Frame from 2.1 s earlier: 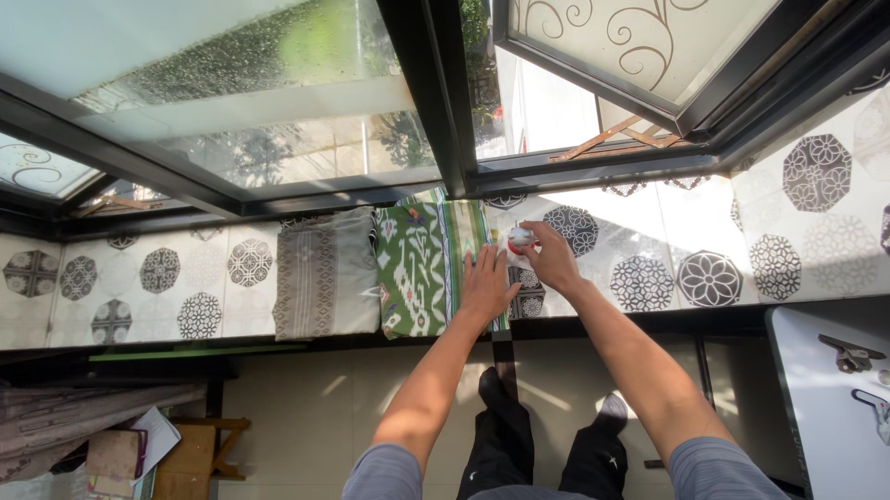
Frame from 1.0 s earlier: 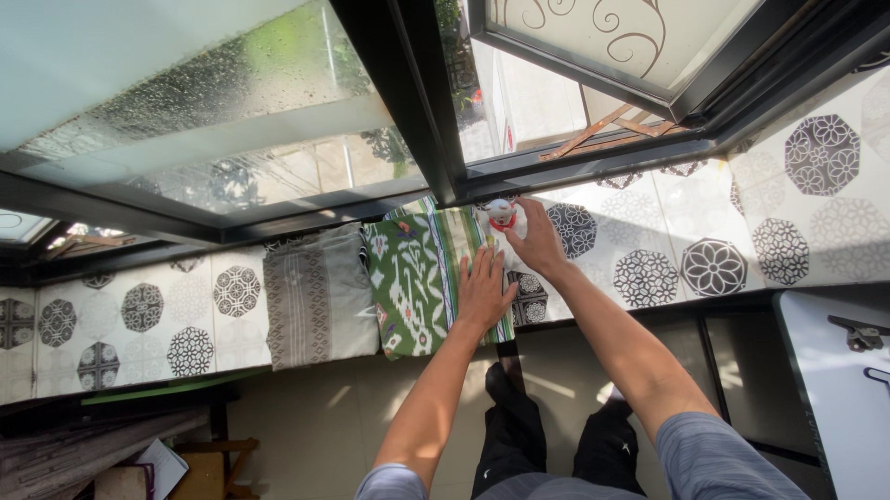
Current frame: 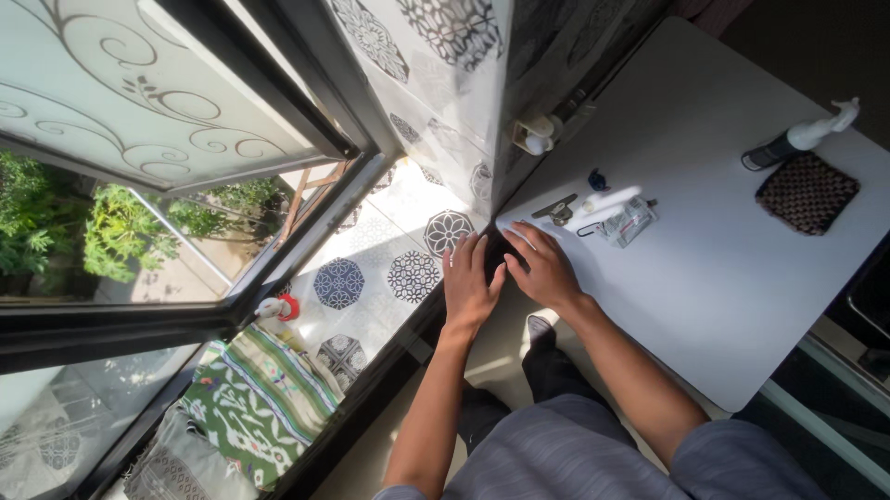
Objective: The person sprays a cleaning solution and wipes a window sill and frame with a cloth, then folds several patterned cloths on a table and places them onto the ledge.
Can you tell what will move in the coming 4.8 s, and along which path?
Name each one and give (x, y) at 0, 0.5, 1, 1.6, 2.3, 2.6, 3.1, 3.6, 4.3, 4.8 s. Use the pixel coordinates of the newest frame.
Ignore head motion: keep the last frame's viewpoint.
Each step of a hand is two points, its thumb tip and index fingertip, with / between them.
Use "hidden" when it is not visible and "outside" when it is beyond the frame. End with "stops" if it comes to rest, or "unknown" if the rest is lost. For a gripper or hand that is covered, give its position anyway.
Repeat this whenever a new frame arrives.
metal latch handle: (556, 210) (558, 207) (557, 201) (543, 217) (365, 330) (334, 342) (324, 341) (319, 333) stops
left hand: (502, 267)/(481, 237) (558, 218)/(539, 202) (548, 217)/(545, 202) (540, 237)/(535, 221) (380, 344)/(369, 339) (351, 351)/(329, 347) (350, 355)/(318, 346) (350, 351)/(313, 340) (464, 303)/(438, 278) (606, 254)/(603, 227)
right hand: (508, 259)/(507, 231) (569, 226)/(577, 209) (561, 214)/(569, 215) (549, 229)/(553, 227) (369, 326)/(368, 315) (333, 330)/(337, 323) (320, 326)/(325, 319) (330, 332)/(329, 316) (479, 304)/(480, 267) (616, 265)/(642, 239)

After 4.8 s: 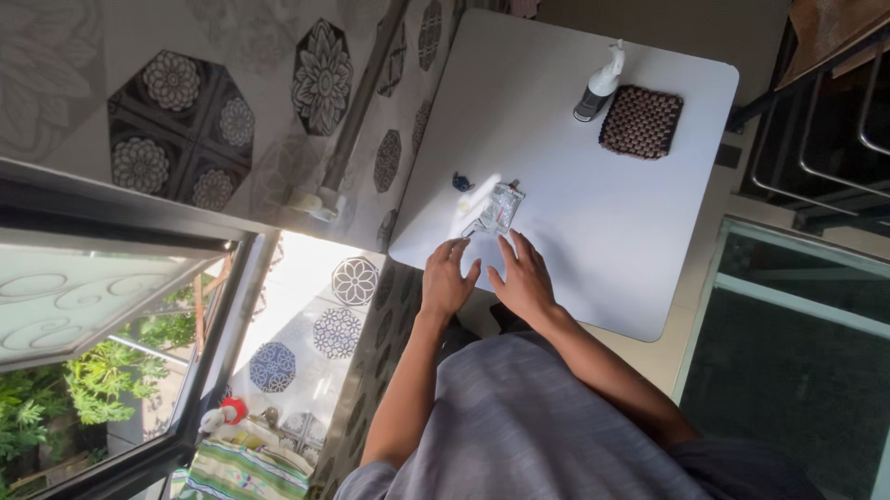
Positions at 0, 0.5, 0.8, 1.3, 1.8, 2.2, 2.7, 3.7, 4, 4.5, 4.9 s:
silvery plastic packet: (501, 208) (501, 208) (507, 219) (517, 227) (530, 223) (487, 237) (376, 327) (309, 418) (299, 424) stops
black USB stick light: (473, 229) (473, 229) (497, 206) (504, 218) (506, 208) (464, 231) (366, 346) (303, 438) (285, 405) (265, 384) (271, 387)
left hand: (477, 263)/(466, 240) (481, 237)/(479, 213) (481, 238)/(485, 211) (484, 243)/(480, 238) (497, 250)/(498, 244) (473, 277)/(471, 270) (395, 368)/(391, 364) (333, 446)/(330, 447) (319, 419)/(316, 416) (311, 428)/(300, 424) (305, 434)/(295, 430)
right hand: (489, 268)/(502, 237) (502, 229)/(519, 225) (506, 222)/(516, 229) (522, 236)/(528, 237) (537, 236)/(534, 233) (500, 245)/(495, 242) (386, 325)/(384, 323) (310, 411)/(316, 400) (298, 419)/(308, 415) (280, 400)/(284, 385) (281, 399)/(279, 387)

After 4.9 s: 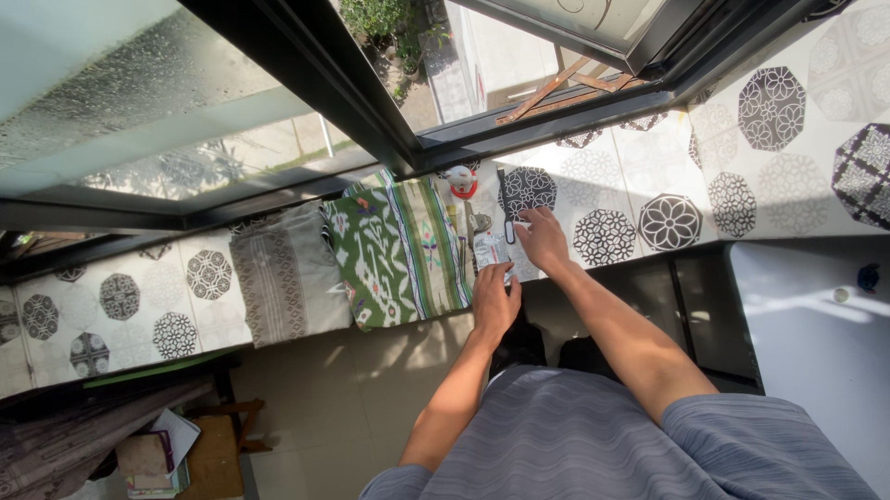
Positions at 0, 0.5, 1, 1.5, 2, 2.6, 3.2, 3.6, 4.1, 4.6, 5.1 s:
small blue toy: (869, 276) (869, 276) (869, 276) (873, 272) (864, 281) (659, 264) (537, 209) (545, 202) stops
small round metal piece: (840, 294) (840, 294) (840, 294) (847, 283) (728, 271) (597, 258) hidden hidden hidden hidden hidden
left hand: (514, 278)/(509, 265) (627, 275)/(629, 259) (796, 336)/(801, 320) (848, 300)/(848, 281) (818, 291)/(817, 284) (614, 252)/(608, 250) (538, 249)/(535, 247) (535, 248)/(530, 242) (593, 250)/(589, 236) (847, 323)/(869, 299) outside
right hand: (515, 227)/(520, 216) (641, 275)/(663, 251) (824, 333)/(855, 323) (857, 282)/(871, 280) (854, 279)/(867, 274) (657, 267)/(660, 258) (544, 206)/(541, 197) (575, 216)/(582, 190) (675, 283)/(695, 255) (854, 355)/outside outside

